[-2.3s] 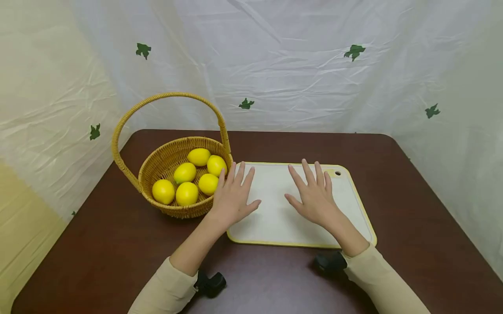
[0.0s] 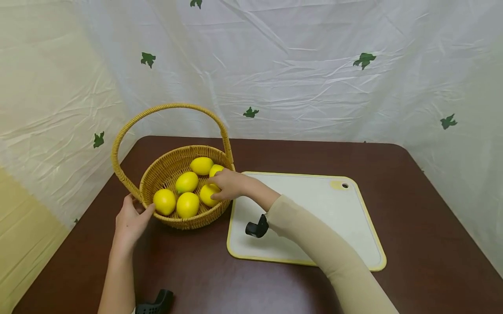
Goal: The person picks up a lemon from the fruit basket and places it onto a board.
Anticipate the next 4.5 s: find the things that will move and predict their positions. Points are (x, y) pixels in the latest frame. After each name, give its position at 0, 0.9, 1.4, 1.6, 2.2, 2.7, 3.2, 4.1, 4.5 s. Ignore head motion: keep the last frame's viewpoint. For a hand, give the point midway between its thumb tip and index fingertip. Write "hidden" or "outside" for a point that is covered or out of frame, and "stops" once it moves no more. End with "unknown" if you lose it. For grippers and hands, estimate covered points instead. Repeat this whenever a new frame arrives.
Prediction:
yellow lemon: (210, 194) (208, 197) (207, 197) (206, 195) (203, 186) (209, 176) (238, 169) (311, 185) (331, 190)
right hand: (218, 190) (212, 196) (210, 197) (210, 197) (208, 185) (215, 175) (242, 168) (311, 183) (331, 187)

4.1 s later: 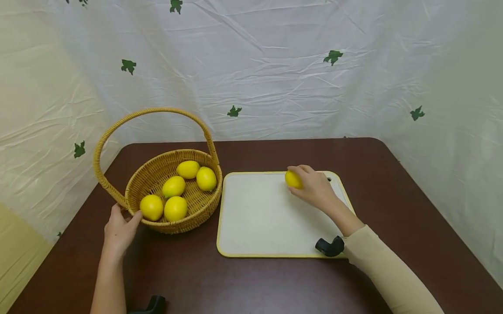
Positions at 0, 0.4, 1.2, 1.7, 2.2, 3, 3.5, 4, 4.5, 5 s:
yellow lemon: (296, 180) (315, 182) (316, 183) (317, 181) stops
right hand: (296, 177) (315, 180) (316, 180) (317, 180) (319, 178) (310, 171) (296, 163) (275, 157) (242, 156) (211, 163)

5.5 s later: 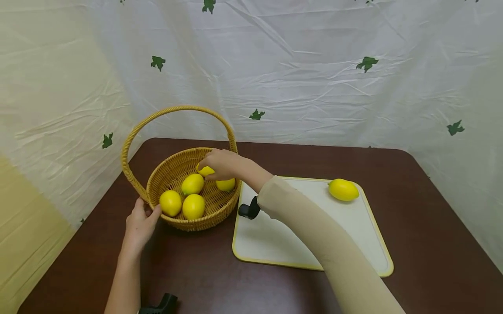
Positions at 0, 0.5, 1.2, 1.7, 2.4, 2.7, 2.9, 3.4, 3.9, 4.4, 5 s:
yellow lemon: (193, 207) (193, 207) (193, 207) (191, 209) (191, 209) (193, 209) (193, 209) (193, 207) (193, 201) (206, 189) (236, 174)
right hand: (212, 175) (207, 183) (206, 195) (197, 212) (198, 212) (200, 213) (201, 215) (199, 213) (198, 206) (209, 194) (238, 177)

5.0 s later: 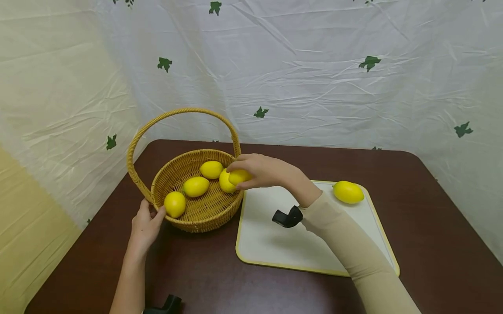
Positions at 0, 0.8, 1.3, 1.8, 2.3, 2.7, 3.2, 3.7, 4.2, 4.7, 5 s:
yellow lemon: (240, 177) (291, 176) (301, 184) (304, 187) stops
right hand: (241, 180) (291, 180) (301, 187) (303, 190) (303, 190) (302, 189) (302, 188) (300, 187) (287, 180) (255, 175) (232, 178)

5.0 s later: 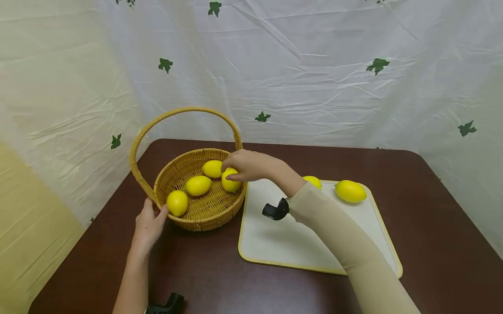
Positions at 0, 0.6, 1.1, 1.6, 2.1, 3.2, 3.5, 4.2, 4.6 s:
yellow lemon: (177, 203) (177, 203) (177, 203) (178, 204) (180, 206) (183, 205) (184, 204) (188, 200) (196, 189)
right hand: (234, 177) (202, 189) (193, 197) (185, 205) (186, 209) (189, 208) (190, 207) (193, 203) (201, 191)

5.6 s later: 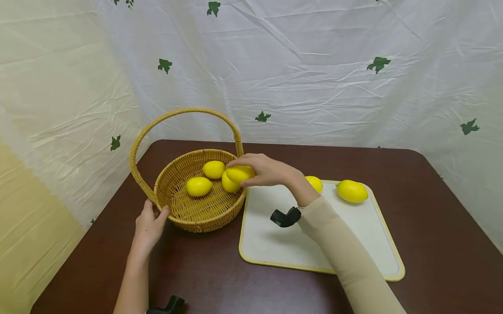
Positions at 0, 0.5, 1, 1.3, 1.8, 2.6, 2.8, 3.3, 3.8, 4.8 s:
yellow lemon: (240, 174) (261, 175) (265, 178) (266, 182) stops
right hand: (243, 177) (263, 176) (267, 180) (268, 183) unknown

